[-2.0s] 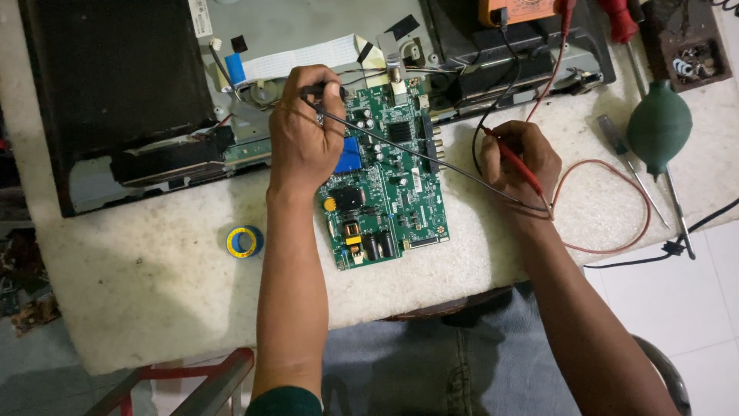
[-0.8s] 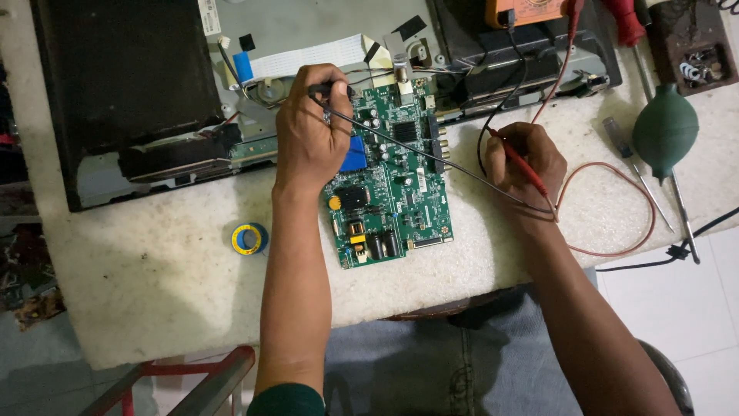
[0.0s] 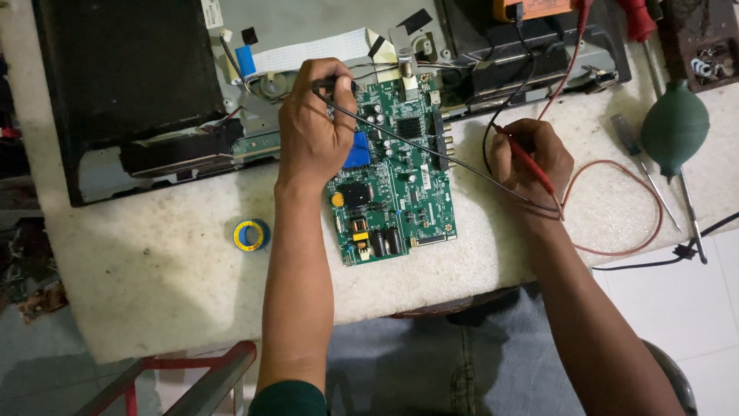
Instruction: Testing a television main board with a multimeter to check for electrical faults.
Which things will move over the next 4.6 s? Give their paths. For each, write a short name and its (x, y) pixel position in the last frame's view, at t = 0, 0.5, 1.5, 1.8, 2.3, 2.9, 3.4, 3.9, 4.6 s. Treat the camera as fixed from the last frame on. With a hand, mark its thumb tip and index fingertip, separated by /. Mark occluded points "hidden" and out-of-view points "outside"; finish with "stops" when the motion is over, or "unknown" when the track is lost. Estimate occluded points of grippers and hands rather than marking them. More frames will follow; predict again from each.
red multimeter probe: (530, 163) (530, 162) (529, 162) (530, 162) (529, 162) (530, 163) (530, 162) (526, 167) (451, 252)
left hand: (344, 80)/(345, 78) (343, 81)/(346, 78) (342, 80)/(346, 77) (343, 80)/(346, 79) (342, 83)/(346, 82) (336, 80)/(339, 74) (343, 78)/(344, 71) (355, 81)/(355, 81) (354, 81)/(361, 81)
right hand: (499, 140)/(505, 130) (499, 139)/(505, 129) (497, 139)/(503, 131) (499, 138)/(506, 130) (497, 140)/(504, 130) (497, 138)/(504, 132) (499, 139)/(505, 130) (498, 142)/(506, 137) (429, 236)/(433, 221)

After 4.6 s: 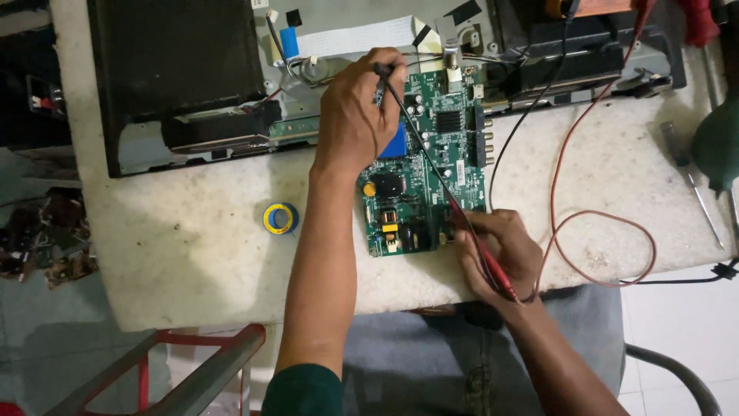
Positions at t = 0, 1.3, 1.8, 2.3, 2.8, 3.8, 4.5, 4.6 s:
red multimeter probe: (482, 252) (470, 255) (474, 256) (476, 255) (477, 257) (455, 257) (442, 268) (445, 268)
black multimeter probe: (382, 76) (376, 85) (376, 83) (378, 81) (378, 82) (382, 72) (385, 84) (378, 91)
right hand: (460, 234)/(466, 219) (450, 243)/(448, 227) (449, 239)/(448, 226) (451, 240)/(449, 226) (453, 241)/(449, 227) (433, 244)/(432, 233) (420, 258)/(414, 245) (423, 256)/(415, 245)

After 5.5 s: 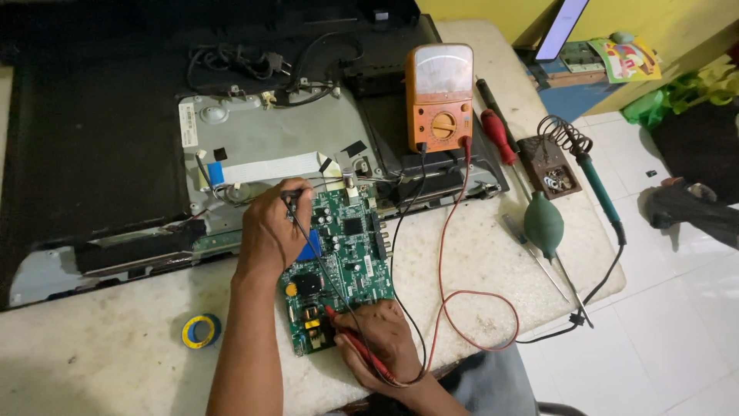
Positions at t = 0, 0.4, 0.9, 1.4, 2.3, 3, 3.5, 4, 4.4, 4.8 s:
red multimeter probe: (360, 346) (379, 337) (479, 248) (479, 251) (462, 246) stops
right hand: (338, 335)/(337, 319) (361, 327)/(355, 318) (458, 236)/(455, 237) (457, 241)/(458, 238) (440, 240)/(440, 238) stops

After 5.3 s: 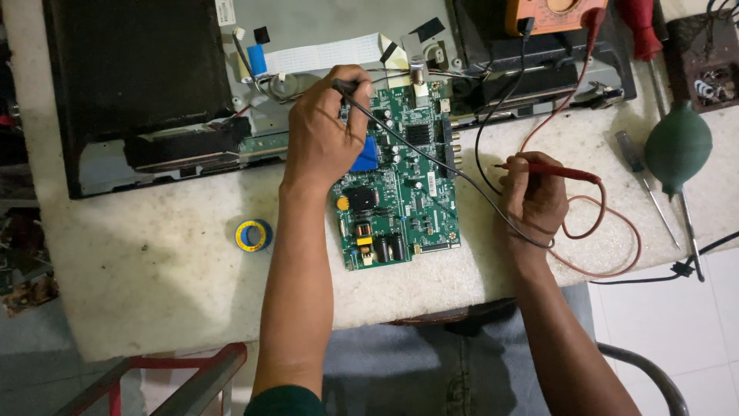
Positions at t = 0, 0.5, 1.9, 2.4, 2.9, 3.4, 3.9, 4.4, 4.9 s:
green TV main board: (396, 177) (396, 177) (408, 135) (407, 120) (407, 127) (407, 131) (403, 132) (403, 123) (410, 124)
red multimeter probe: (551, 171) (555, 186) (504, 190) (508, 180) (500, 181) (502, 182) (503, 193) (505, 184) (506, 180)
black multimeter probe: (344, 88) (352, 97) (331, 188) (332, 168) (338, 169) (339, 175) (337, 171) (335, 167) (335, 173)
left hand: (365, 86)/(367, 85) (374, 93)/(377, 74) (339, 200)/(341, 176) (343, 180)/(337, 155) (348, 176)/(343, 151) (349, 184)/(348, 156) (345, 184)/(336, 166) (343, 182)/(340, 159) (348, 183)/(344, 157)
right hand: (521, 159)/(521, 157) (533, 168)/(537, 154) (471, 171)/(490, 136) (467, 165)/(493, 132) (457, 168)/(482, 134) (460, 167)/(482, 134) (470, 176)/(494, 141) (463, 167)/(488, 134) (462, 166)/(487, 129)

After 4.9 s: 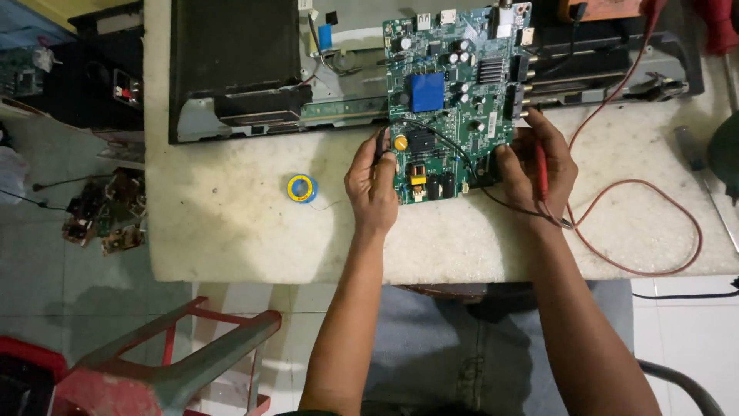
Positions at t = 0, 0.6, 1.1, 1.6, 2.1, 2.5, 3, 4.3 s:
green TV main board: (453, 104) (451, 106) (443, 109) (422, 131) (438, 132) (434, 126) stops
red multimeter probe: (542, 165) (537, 166) (541, 163) (513, 104) (479, 76) (467, 74) (674, 179) (451, 240)
black multimeter probe: (380, 146) (377, 160) (380, 189) (404, 244) (444, 224) (458, 227) (382, 274) (413, 208)
left hand: (390, 156)/(390, 132) (390, 154)/(394, 146) (395, 175)/(397, 173) (420, 217)/(423, 204) (463, 214)/(449, 185) (472, 217)/(468, 189) (361, 284)/(367, 255) (419, 223)/(430, 216)
right hand: (499, 149)/(528, 115) (500, 150)/(527, 113) (501, 140)/(524, 108) (508, 95)/(496, 72) (490, 77)/(459, 62) (471, 66)/(449, 61) (657, 133)/(639, 108) (438, 233)/(435, 217)

